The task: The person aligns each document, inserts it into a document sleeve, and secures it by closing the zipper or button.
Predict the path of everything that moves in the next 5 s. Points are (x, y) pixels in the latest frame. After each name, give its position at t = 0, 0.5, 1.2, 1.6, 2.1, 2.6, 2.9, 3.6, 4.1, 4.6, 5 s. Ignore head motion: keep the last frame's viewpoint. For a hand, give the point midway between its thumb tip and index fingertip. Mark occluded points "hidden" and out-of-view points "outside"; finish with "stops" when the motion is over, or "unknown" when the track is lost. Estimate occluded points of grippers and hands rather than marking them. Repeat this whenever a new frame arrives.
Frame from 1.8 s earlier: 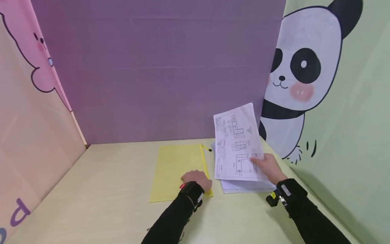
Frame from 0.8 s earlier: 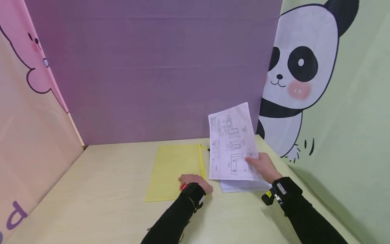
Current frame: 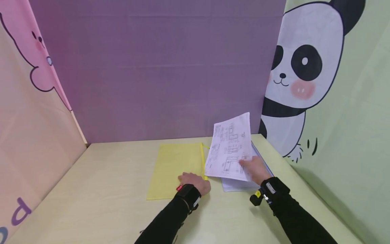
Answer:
white sheet with technical drawings: (231, 149) (230, 157) (226, 162) (226, 162) (222, 162) (219, 163) (219, 165) (216, 165) (213, 165) (209, 166) (209, 166)
left hand: (202, 184) (199, 182) (197, 178) (197, 177) (198, 178) (201, 179) stops
right hand: (243, 159) (242, 167) (239, 169) (239, 168) (236, 169) (234, 171) (235, 171) (237, 174) (234, 173) stops

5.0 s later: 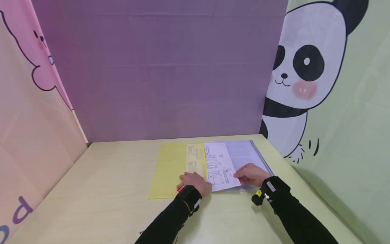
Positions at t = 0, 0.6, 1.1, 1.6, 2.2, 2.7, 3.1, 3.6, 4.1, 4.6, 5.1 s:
white sheet with technical drawings: (210, 166) (208, 166) (207, 166) (204, 166) (197, 167) (197, 167) (196, 166) (192, 166) (189, 167) stops
right hand: (234, 176) (232, 176) (233, 175) (229, 175) (222, 176) (223, 175) (221, 176) (218, 176) (215, 176) stops

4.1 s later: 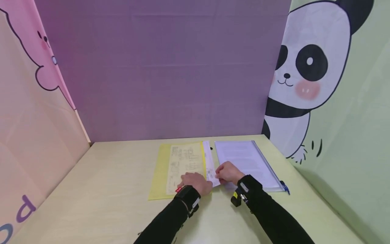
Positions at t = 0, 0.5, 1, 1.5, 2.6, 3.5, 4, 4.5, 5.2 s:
white sheet with technical drawings: (191, 167) (189, 167) (190, 167) (188, 167) (183, 167) (179, 167) stops
left hand: (205, 183) (203, 184) (203, 185) (204, 185) (203, 181) (203, 176) (202, 175) (201, 180) (191, 187)
right hand: (216, 176) (215, 178) (216, 178) (213, 177) (207, 177) (205, 177) (204, 177) (208, 175) (222, 169)

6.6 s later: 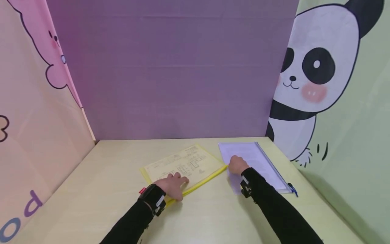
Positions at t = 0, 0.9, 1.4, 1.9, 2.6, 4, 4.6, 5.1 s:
right hand: (233, 166) (228, 168) (225, 170) (221, 173) (219, 174) (213, 179) (210, 182) (207, 183)

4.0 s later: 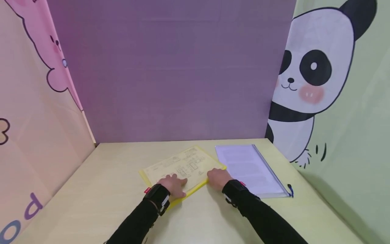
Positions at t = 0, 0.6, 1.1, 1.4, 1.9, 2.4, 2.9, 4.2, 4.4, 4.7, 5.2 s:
right hand: (213, 180) (209, 184) (206, 185) (205, 186) (203, 187) (197, 192) (198, 190) (208, 176) (208, 177) (209, 178) (210, 180)

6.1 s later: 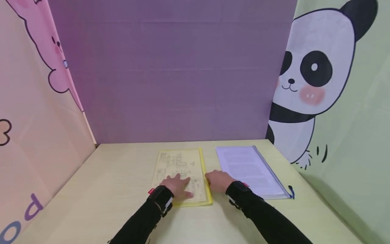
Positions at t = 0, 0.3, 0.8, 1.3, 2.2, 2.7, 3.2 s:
right hand: (210, 184) (209, 186) (209, 190) (209, 191) (210, 195) (212, 197) (213, 198)

